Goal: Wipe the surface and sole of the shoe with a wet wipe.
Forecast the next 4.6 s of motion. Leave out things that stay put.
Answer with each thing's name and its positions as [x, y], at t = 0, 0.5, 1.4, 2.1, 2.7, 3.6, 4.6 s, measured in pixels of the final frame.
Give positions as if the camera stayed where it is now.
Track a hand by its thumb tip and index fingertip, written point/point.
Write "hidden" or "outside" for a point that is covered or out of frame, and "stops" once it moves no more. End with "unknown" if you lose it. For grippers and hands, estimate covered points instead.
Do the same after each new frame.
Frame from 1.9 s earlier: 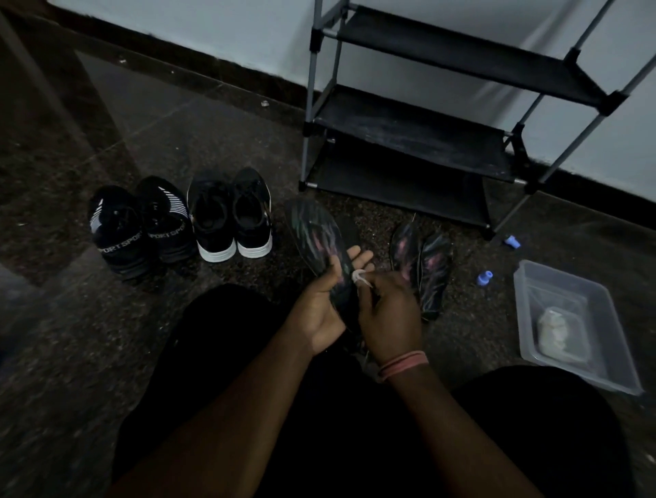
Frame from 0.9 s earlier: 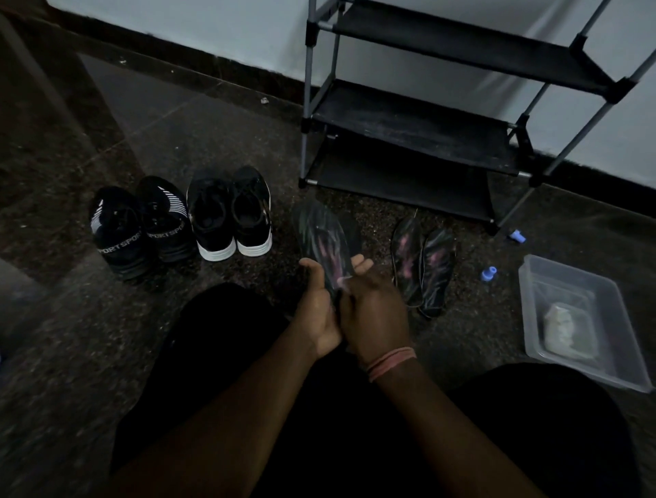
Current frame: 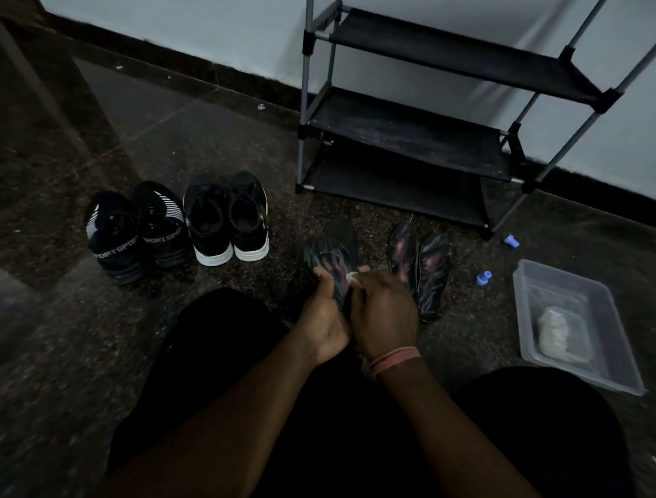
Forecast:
black insole: [340, 285] [338, 286] [338, 289] [341, 294] [336, 271] [334, 278] [348, 241]
small crumpled white wet wipe: [352, 277] [344, 290] [346, 293] [354, 293] [342, 283] [328, 312] [348, 256]
left hand: [321, 266]/[366, 275] [319, 270]/[363, 278] [317, 271]/[360, 281] [317, 263]/[362, 270] [300, 255]/[364, 268] [305, 252]/[360, 267] [332, 209]/[363, 222]
right hand: [360, 287]/[354, 284] [351, 299]/[342, 297] [353, 306]/[345, 298] [356, 296]/[351, 297] [352, 286]/[343, 284] [332, 314]/[320, 309] [353, 257]/[344, 253]

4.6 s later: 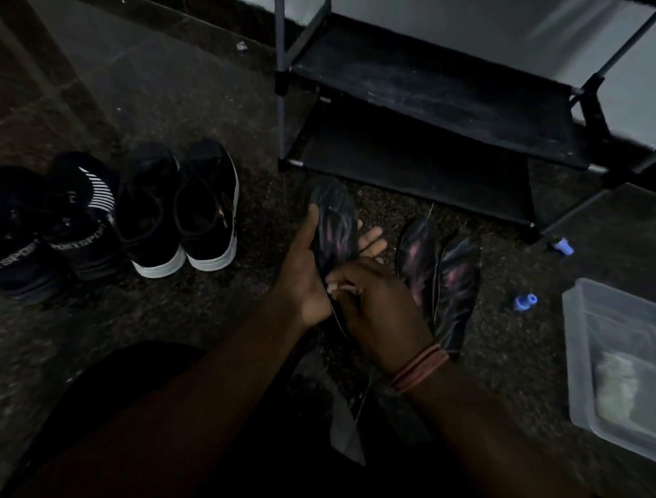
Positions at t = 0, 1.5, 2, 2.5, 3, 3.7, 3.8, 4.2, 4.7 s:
black insole: [339, 257] [351, 253] [356, 259] [359, 259] [352, 262] [353, 253] [362, 259] [359, 253] [352, 252]
small crumpled white wet wipe: [336, 289] hidden hidden hidden hidden hidden hidden [403, 246] [357, 250]
left hand: [317, 210]/[363, 226] [335, 222]/[373, 226] [338, 230]/[380, 238] [340, 227]/[386, 236] [331, 233]/[373, 245] [338, 230]/[379, 238] [345, 229]/[388, 239] [347, 222]/[381, 225] [320, 198]/[373, 219]
right hand: [343, 289]/[330, 283] [352, 274]/[343, 275] [365, 270]/[354, 267] [379, 259]/[369, 257] [350, 279]/[337, 276] [353, 269]/[344, 268] [386, 256]/[379, 254] [413, 235]/[412, 231] [369, 254]/[369, 242]

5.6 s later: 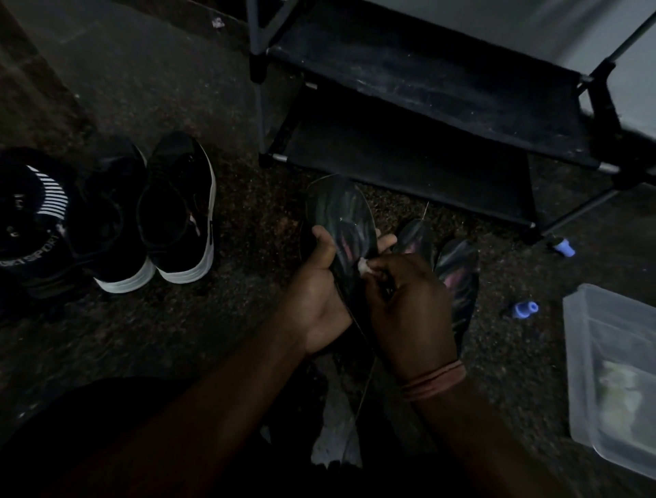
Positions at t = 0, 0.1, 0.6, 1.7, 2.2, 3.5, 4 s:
small crumpled white wet wipe: [365, 267] [343, 276] [347, 277] [375, 263] [331, 280] [392, 253] [327, 290]
left hand: [320, 230]/[390, 241] [316, 224]/[382, 237] [316, 227]/[381, 240] [330, 231]/[386, 248] [314, 228]/[374, 239] [328, 213]/[374, 229] [298, 215]/[370, 236]
right hand: [371, 274]/[370, 265] [346, 286]/[341, 275] [352, 284]/[346, 276] [387, 268]/[380, 264] [344, 288]/[336, 284] [390, 251]/[390, 229] [329, 289]/[322, 282]

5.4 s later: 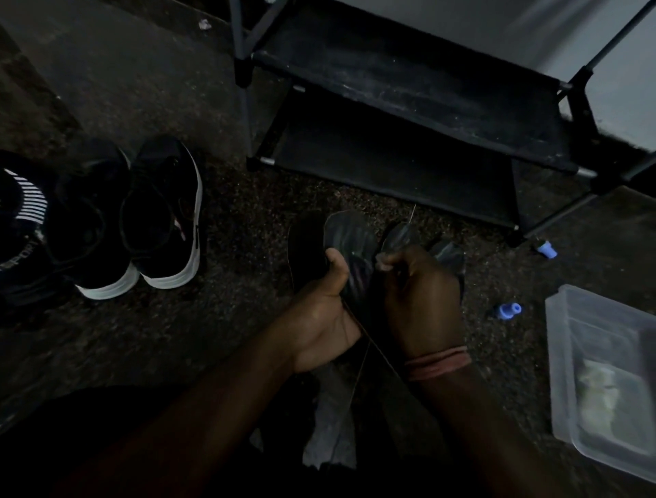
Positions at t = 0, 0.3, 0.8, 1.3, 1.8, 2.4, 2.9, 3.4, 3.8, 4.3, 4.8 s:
black insole: [366, 298] [343, 285] [340, 300] [359, 307] [359, 309] [348, 315] [339, 292] [338, 285] [344, 302] [322, 284] [334, 291]
small crumpled white wet wipe: [383, 264] [330, 289] [332, 291] [373, 268] [370, 276] [340, 290] [390, 260] [366, 262] [356, 272] [335, 293] [324, 306]
left hand: [330, 248]/[378, 263] [310, 234]/[369, 259] [315, 226]/[363, 251] [336, 256]/[381, 268] [328, 249]/[381, 270] [324, 249]/[375, 271] [300, 215]/[352, 239] [306, 222]/[355, 233] [350, 260]/[376, 270] [307, 234]/[349, 256] [321, 241]/[354, 254]
right hand: [391, 267]/[382, 264] [333, 286]/[325, 282] [331, 291]/[333, 284] [380, 274]/[371, 267] [376, 278]/[366, 274] [345, 290]/[332, 287] [385, 261]/[383, 254] [366, 262]/[372, 252] [364, 280]/[353, 271] [335, 290]/[332, 286] [324, 308]/[318, 311]

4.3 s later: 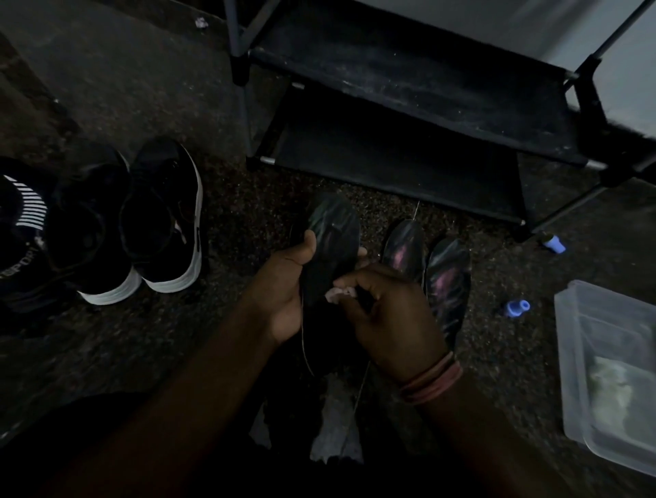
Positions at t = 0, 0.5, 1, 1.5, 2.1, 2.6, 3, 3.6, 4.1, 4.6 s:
black insole: [326, 285] [338, 293] [332, 294] [344, 315] [333, 327] [330, 331] [332, 335] [332, 343] [332, 350] [332, 350]
small crumpled white wet wipe: [339, 295] [328, 308] [356, 272] [368, 260] [327, 289] [323, 288] [326, 288] [378, 260] [385, 260] [381, 266]
left hand: [310, 235]/[352, 256] [323, 242]/[358, 254] [310, 218]/[362, 239] [342, 263]/[381, 261] [325, 232]/[366, 261] [316, 236]/[367, 266] [324, 239]/[368, 263] [349, 255]/[391, 287] [353, 254]/[391, 286] [357, 257]/[391, 286]
right hand: [339, 291]/[336, 287] [328, 310]/[322, 313] [351, 273]/[357, 244] [362, 261]/[379, 253] [331, 293]/[317, 278] [333, 294]/[314, 284] [338, 293]/[320, 285] [393, 278]/[378, 261] [393, 273]/[383, 262] [381, 275]/[372, 268]

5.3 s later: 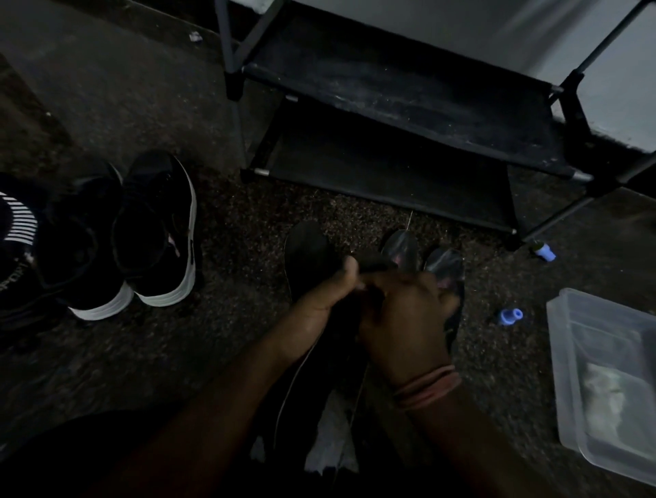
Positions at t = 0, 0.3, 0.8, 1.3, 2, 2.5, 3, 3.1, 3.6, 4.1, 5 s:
black insole: [328, 357] [327, 356] [321, 357] [333, 357] [331, 354] [333, 311] [346, 305] [346, 304] [347, 301] [366, 301] [336, 286]
small crumpled white wet wipe: [361, 285] [353, 289] [340, 294] [350, 276] [346, 283] [363, 278] [345, 289] [340, 295] [346, 281] [383, 269] [342, 278]
left hand: [350, 266]/[389, 279] [340, 268]/[381, 284] [327, 264]/[362, 276] [341, 269]/[380, 286] [330, 263]/[373, 278] [319, 240]/[357, 256] [328, 255]/[361, 270] [329, 261]/[372, 278] [325, 263]/[384, 277] [333, 261]/[385, 271] [318, 258]/[370, 276]
right hand: [368, 296]/[359, 286] [362, 304]/[349, 295] [352, 307]/[339, 297] [356, 284]/[343, 276] [352, 298]/[337, 283] [372, 273]/[372, 255] [344, 288]/[337, 280] [342, 296]/[334, 284] [353, 290]/[338, 283] [383, 288]/[379, 271] [340, 305]/[337, 289]

